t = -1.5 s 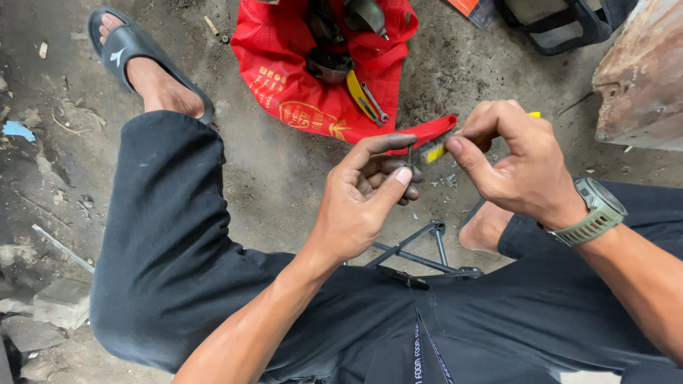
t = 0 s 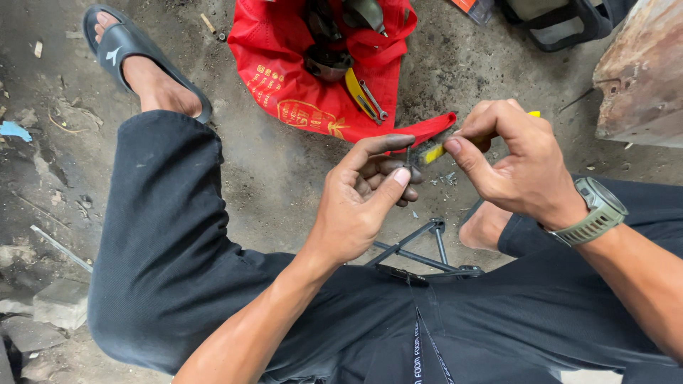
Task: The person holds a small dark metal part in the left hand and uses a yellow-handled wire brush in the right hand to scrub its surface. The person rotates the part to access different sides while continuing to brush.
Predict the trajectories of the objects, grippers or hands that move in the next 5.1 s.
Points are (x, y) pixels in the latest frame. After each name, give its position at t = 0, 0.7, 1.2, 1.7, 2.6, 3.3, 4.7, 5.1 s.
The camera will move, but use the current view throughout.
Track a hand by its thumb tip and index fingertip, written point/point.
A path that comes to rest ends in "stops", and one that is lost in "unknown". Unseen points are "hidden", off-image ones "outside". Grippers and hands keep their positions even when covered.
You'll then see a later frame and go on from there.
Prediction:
yellow-handled wire brush: (437, 153) (464, 112) (468, 142) (475, 146) (471, 168) (451, 204) (465, 185) (460, 200)
small dark metal part: (409, 157) (406, 155) (433, 162) (442, 165) (437, 172) (431, 186) (433, 179) (424, 186)
left hand: (406, 173)/(410, 142) (416, 167)/(401, 151) (422, 159)/(412, 155) (446, 173)/(445, 157) (434, 166)/(438, 163) (424, 173)/(421, 192) (427, 170)/(431, 184) (416, 160)/(415, 188)
right hand: (450, 140)/(470, 144) (480, 112)/(461, 92) (445, 164)/(457, 166) (449, 162)/(453, 166) (441, 176)/(447, 189) (439, 188)/(440, 185) (443, 171)/(437, 179) (439, 179)/(440, 185)

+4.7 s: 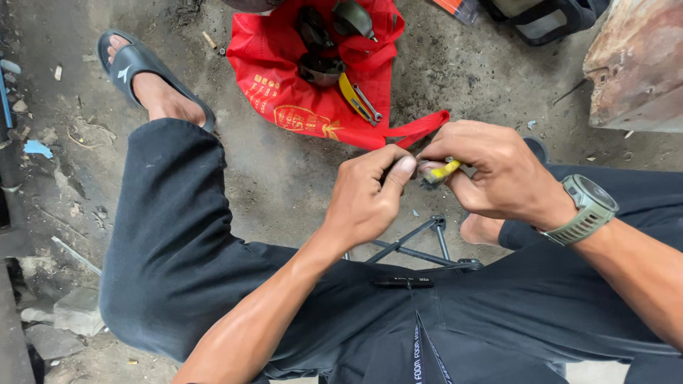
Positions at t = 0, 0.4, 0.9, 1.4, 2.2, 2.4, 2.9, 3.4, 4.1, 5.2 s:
yellow-handled wire brush: (447, 169) (443, 183) (450, 163) (454, 150) (449, 164) (447, 164) (453, 155) (446, 156) (440, 152) (423, 133)
small dark metal part: (417, 164) (409, 172) (418, 150) (416, 151) (417, 163) (417, 160) (414, 146) (415, 150) (410, 155) (393, 141)
left hand: (410, 156)/(416, 170) (400, 148)/(403, 176) (410, 154)/(414, 144) (411, 155)/(410, 144) (409, 162)/(407, 177) (408, 160)/(399, 185) (386, 142)/(400, 141) (409, 155)/(406, 149) (408, 163)/(404, 155) (395, 151)/(395, 129)
right hand: (426, 156)/(420, 164) (422, 163)/(424, 170) (425, 146)/(422, 151) (431, 148)/(427, 158) (441, 150)/(425, 160) (459, 156)/(423, 153) (432, 140)/(421, 136) (423, 152)/(417, 146) (440, 150)/(415, 140) (432, 136)/(438, 125)

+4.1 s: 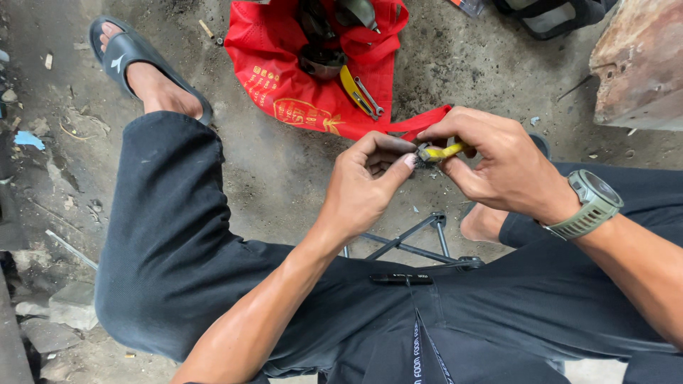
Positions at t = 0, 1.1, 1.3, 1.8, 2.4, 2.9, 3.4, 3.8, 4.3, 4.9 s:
yellow-handled wire brush: (448, 150) (431, 131) (435, 122) (429, 131) (434, 124) (429, 130) (426, 134) (426, 134) (423, 136) (431, 125)
small dark metal part: (416, 154) (399, 138) stops
left hand: (414, 162)/(410, 153) (400, 149)/(401, 126) (400, 147)/(400, 126) (398, 147)/(398, 128) (397, 149)/(399, 130) stops
right hand: (447, 148)/(423, 138) (439, 134)/(446, 123) (444, 129)/(455, 118) (435, 136)/(446, 125) (442, 129)/(452, 120) (437, 134)/(449, 125) (435, 140)/(445, 129) (436, 139)/(447, 128) (432, 140)/(440, 130) (438, 131)/(450, 122)

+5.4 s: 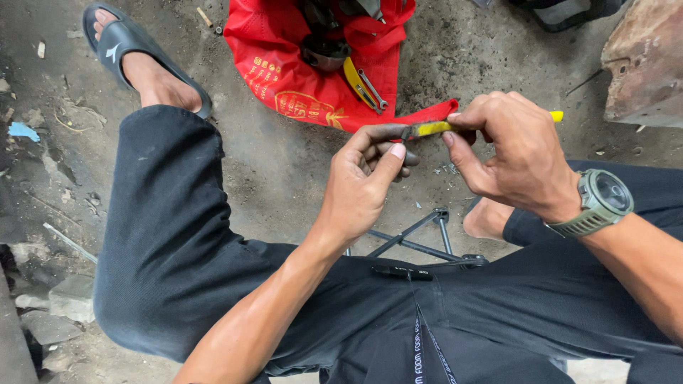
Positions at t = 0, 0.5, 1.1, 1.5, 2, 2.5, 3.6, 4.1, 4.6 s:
right hand: (448, 133)/(459, 121) (445, 137)/(457, 126) (442, 142)/(449, 128) (442, 144)/(448, 130) (441, 139)/(451, 128) stops

